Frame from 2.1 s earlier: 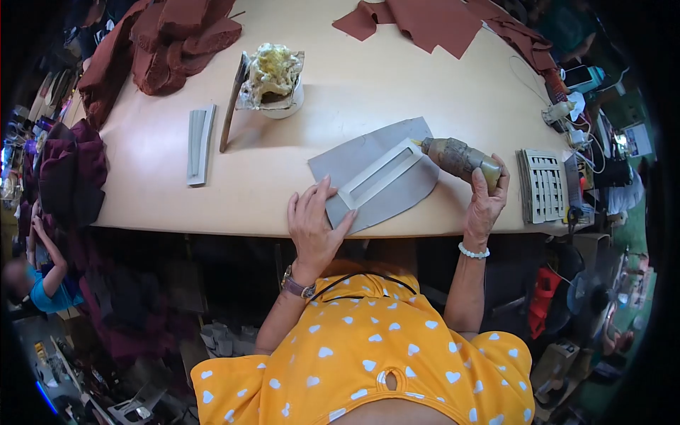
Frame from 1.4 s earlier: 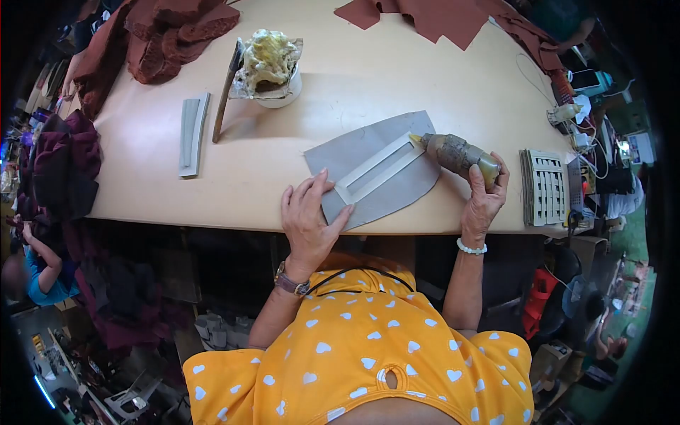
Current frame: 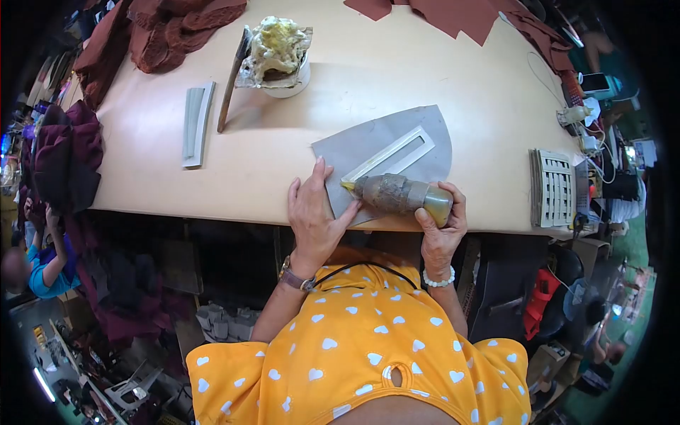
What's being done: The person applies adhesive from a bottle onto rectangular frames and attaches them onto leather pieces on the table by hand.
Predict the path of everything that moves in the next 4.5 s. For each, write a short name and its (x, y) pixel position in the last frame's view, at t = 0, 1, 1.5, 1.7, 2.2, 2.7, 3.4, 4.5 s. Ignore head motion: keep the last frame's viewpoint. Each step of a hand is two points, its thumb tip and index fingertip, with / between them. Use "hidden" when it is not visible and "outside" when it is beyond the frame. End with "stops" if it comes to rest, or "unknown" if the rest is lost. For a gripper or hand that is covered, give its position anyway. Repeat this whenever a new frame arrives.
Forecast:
glue bottle with yellow nozzle: (399, 195) (478, 171) (430, 201) (411, 212) (469, 134) (464, 138) stops
rectangular slotted frame: (391, 156) (391, 156) (391, 156) (391, 156) (391, 156) (387, 163) (409, 161) (563, 192)
left hand: (353, 204)/(319, 157) (355, 202)/(328, 160) (339, 193)/(325, 159) (332, 192)/(326, 160) (343, 192)/(325, 158) (347, 193)/(327, 158) (347, 194)/(327, 160) (337, 189)/(327, 163)
right hand: (415, 209)/(440, 183) (493, 183)/(507, 173) (445, 212)/(467, 193) (430, 223)/(448, 199) (489, 154)/(490, 151) (433, 139)/(432, 121) (445, 126)/(445, 103) (579, 185)/(579, 183)

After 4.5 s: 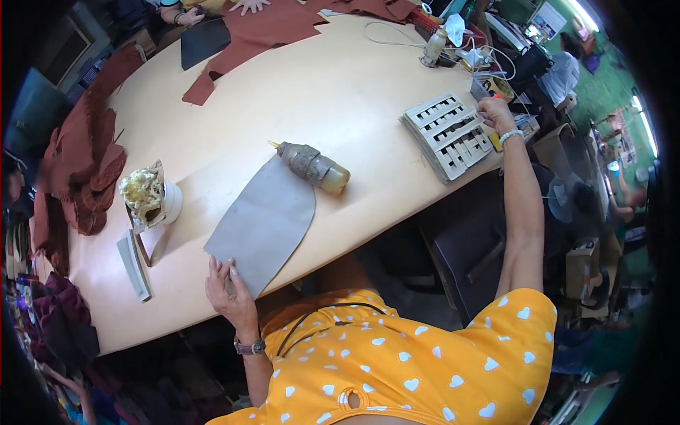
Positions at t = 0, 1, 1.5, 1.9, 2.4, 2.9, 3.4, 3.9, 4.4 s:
pale cut-out strips: (131, 266) (123, 254) (115, 256) (90, 289) (173, 367) hidden hidden hidden hidden
stack of rectangular slotted frames: (138, 266) (138, 266) (138, 266) (138, 266) (138, 266) (138, 266) (138, 266) (132, 258) (156, 273)
left hand: (233, 272)/(214, 258) (132, 264)/(126, 264) (128, 269)/(124, 268) (99, 288)/(98, 286) (173, 365)/(172, 360) (191, 307)/(194, 300) (151, 349)/(148, 363) (144, 277)/(121, 276) (170, 304)/(155, 294)

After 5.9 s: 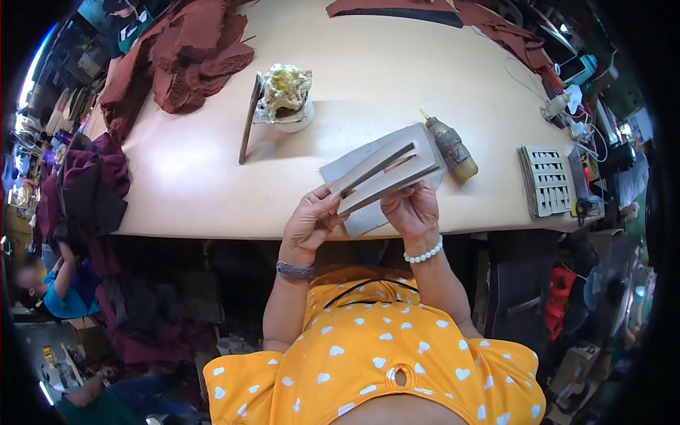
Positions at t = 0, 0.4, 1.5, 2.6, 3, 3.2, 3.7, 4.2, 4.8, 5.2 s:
stack of rectangular slotted frames: (385, 173) (371, 184) (361, 195) (371, 205) (361, 246) (356, 245) (348, 243) (351, 239) (383, 227) (386, 180)
left hand: (333, 194)/(343, 181) (319, 187)/(323, 168) (337, 197)/(343, 177) (369, 234)/(358, 197) (358, 221)/(393, 244) (354, 221)/(386, 246) (336, 211)/(374, 236) (339, 210)/(375, 232) (359, 252)/(369, 249) (352, 200)/(335, 163)
right hand: (410, 161)/(410, 158) (428, 165)/(409, 162) (407, 182)/(391, 190) (399, 183)/(386, 182) (380, 212)/(370, 181) (378, 210)/(368, 185) (369, 209)/(367, 200) (368, 193)/(377, 173) (419, 194)/(414, 190) (429, 139)/(424, 137)

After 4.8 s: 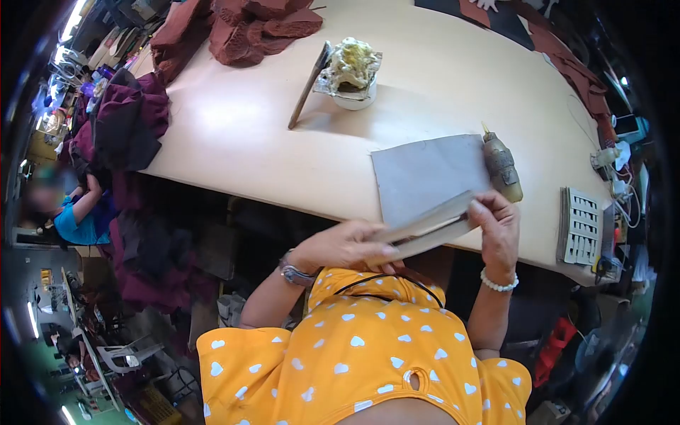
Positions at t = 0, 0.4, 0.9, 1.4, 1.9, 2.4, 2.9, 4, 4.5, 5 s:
glue bottle with yellow nozzle: (501, 166) (501, 166) (501, 166) (502, 164) (530, 172) (517, 167) (515, 166) (458, 202) (513, 198) (521, 187)
stack of rectangular slotted frames: (423, 229) (436, 182) (451, 173) (449, 171) (447, 173) stops
rectangular slotted frame: hidden (436, 181) (451, 172) (449, 169) (447, 172) stops
left hand: (394, 249)/(404, 247) (401, 194)/(391, 152) (425, 204)/(420, 162) (427, 203)/(420, 164) (428, 204)/(419, 160) (411, 210)/(402, 166) (412, 207)/(404, 165) (412, 207)/(401, 161) stops
right hand: (467, 206)/(463, 201) (487, 154)/(482, 151) (485, 142)/(488, 142) (501, 183)/(523, 172) (551, 190)/(554, 175) (529, 178)/(544, 168) (527, 175)/(542, 166) (465, 214)/(490, 192) (538, 209)/(533, 195) (534, 197)/(543, 193)

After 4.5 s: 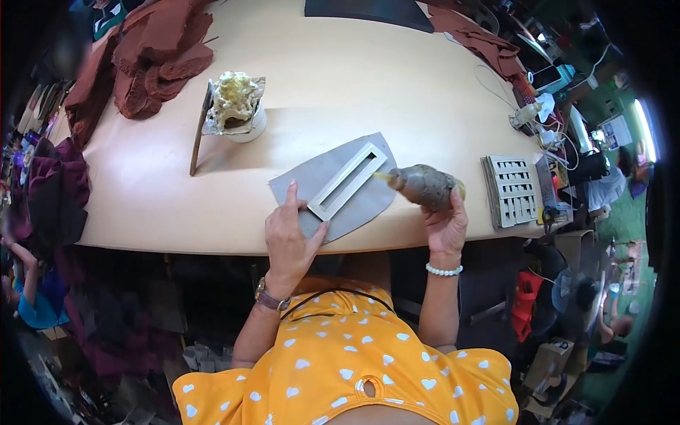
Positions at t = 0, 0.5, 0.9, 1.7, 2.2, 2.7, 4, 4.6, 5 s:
glue bottle with yellow nozzle: (425, 186) (433, 173) (432, 173) (429, 172) (388, 210) (435, 166) (397, 134) stops
rectangular slotted frame: (346, 182) (346, 182) (346, 182) (346, 182) (346, 182) (346, 182) (343, 182) (346, 182) (392, 168)
right hand: (455, 190)/(446, 178) (449, 179)/(459, 171) (445, 178)/(459, 169) (443, 179)/(456, 169) (404, 217)/(420, 197) (457, 189)/(444, 173) (376, 154)/(377, 151) (386, 147)/(378, 138) (437, 145)/(435, 122)

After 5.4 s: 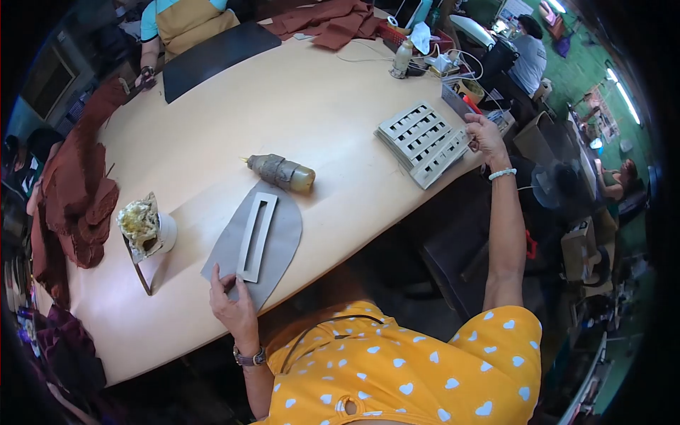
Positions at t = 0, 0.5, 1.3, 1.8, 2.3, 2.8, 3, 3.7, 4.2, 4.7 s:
glue bottle with yellow nozzle: (280, 172) (280, 172) (307, 159) (303, 179) (302, 177) (285, 224) (277, 249) (323, 185) (320, 191) (298, 253)
left hand: (237, 281)/(216, 264) (237, 280)/(216, 266) (253, 284)/(214, 269) (252, 283)/(214, 270) (252, 284)/(214, 268) (252, 283)/(212, 269) (252, 283)/(208, 269) (252, 283)/(210, 268) (253, 283)/(212, 269) (237, 283)/(211, 269)
right hand: (465, 127)/(464, 117) (466, 128)/(470, 114) (325, 161)/(327, 145) (308, 181)/(318, 154) (307, 177)/(316, 151) (293, 227)/(294, 193) (285, 252)/(284, 217) (337, 185)/(342, 162) (332, 194)/(338, 169) (309, 256)/(311, 225)

